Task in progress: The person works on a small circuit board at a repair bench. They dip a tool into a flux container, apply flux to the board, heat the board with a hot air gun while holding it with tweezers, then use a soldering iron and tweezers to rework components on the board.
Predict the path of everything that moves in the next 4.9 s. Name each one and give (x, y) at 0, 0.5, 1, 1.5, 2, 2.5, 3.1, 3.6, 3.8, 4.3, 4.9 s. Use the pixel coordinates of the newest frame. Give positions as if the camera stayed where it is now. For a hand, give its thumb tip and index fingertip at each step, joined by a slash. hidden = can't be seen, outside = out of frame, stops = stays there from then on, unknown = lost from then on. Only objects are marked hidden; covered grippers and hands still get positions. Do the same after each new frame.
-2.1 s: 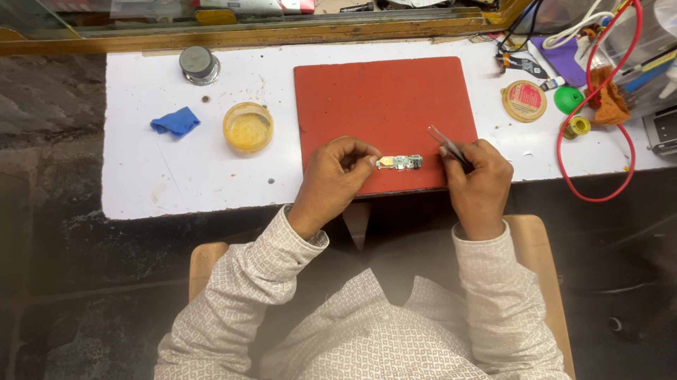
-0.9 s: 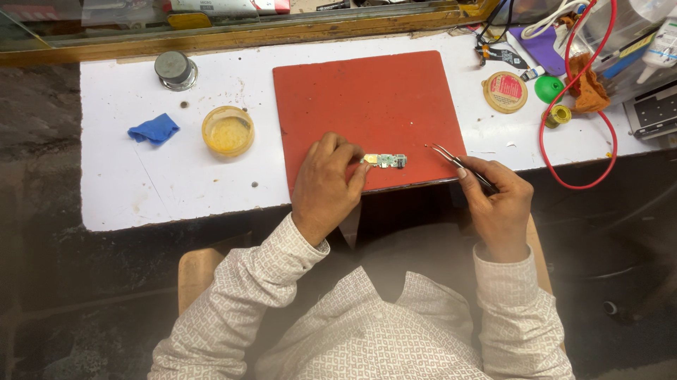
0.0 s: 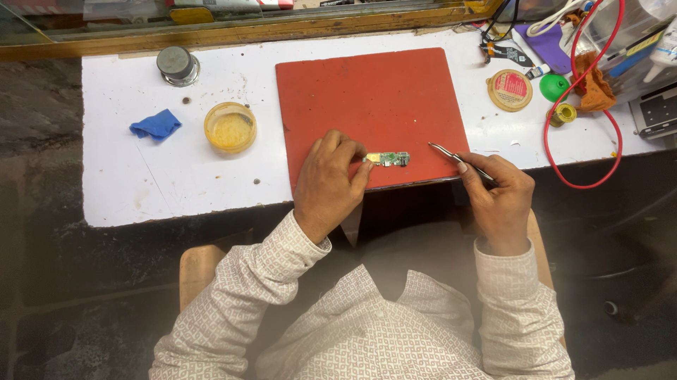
small green circuit board: (387, 159) (385, 155) (383, 155) (384, 146) (383, 146) (385, 147) (386, 147) (386, 147) (386, 147) (385, 148) (389, 154)
metal tweezers: (462, 164) (458, 164) (433, 173) (428, 173) (422, 168) (419, 167) (419, 168) (419, 168) (419, 168) (418, 168) (454, 156)
left hand: (367, 164)/(360, 157) (370, 166)/(357, 160) (374, 165)/(361, 157) (374, 164)/(368, 149) (374, 159)/(377, 155) (377, 160)/(379, 155) (377, 159)/(381, 155) (377, 160)/(381, 157) (377, 160)/(381, 155) (376, 159)/(381, 156) (378, 165)/(378, 150)
right hand: (462, 163)/(463, 151) (460, 166)/(463, 152) (440, 180)/(443, 167) (436, 182)/(439, 169) (430, 176)/(431, 164) (427, 176)/(426, 164) (427, 176)/(425, 164) (426, 176)/(426, 164) (425, 176)/(426, 163) (426, 176)/(426, 164) (460, 161)/(464, 150)

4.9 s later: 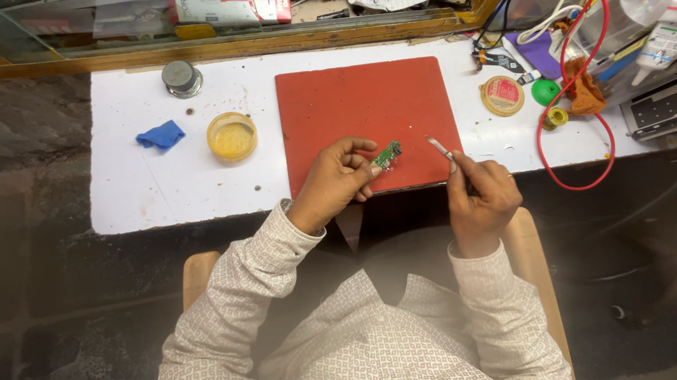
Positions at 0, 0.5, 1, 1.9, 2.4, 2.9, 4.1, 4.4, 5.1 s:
metal tweezers: (449, 156) (454, 140) (451, 139) (452, 141) (461, 151) (464, 158) (465, 158) (493, 148) (476, 92)
left hand: (375, 167)/(376, 152) (368, 156)/(369, 152) (372, 166)/(369, 144) (370, 163)/(373, 145) (374, 165)/(377, 147) (391, 152)/(386, 145) (435, 132)/(427, 118) (436, 132)/(428, 120) (323, 137)/(317, 138)
right hand: (454, 162)/(458, 151) (460, 146)/(461, 138) (457, 144)/(457, 137) (459, 146)/(460, 139) (464, 154)/(467, 145) (464, 159)/(466, 151) (466, 162)/(467, 152) (489, 150)/(493, 142) (489, 75)/(503, 59)

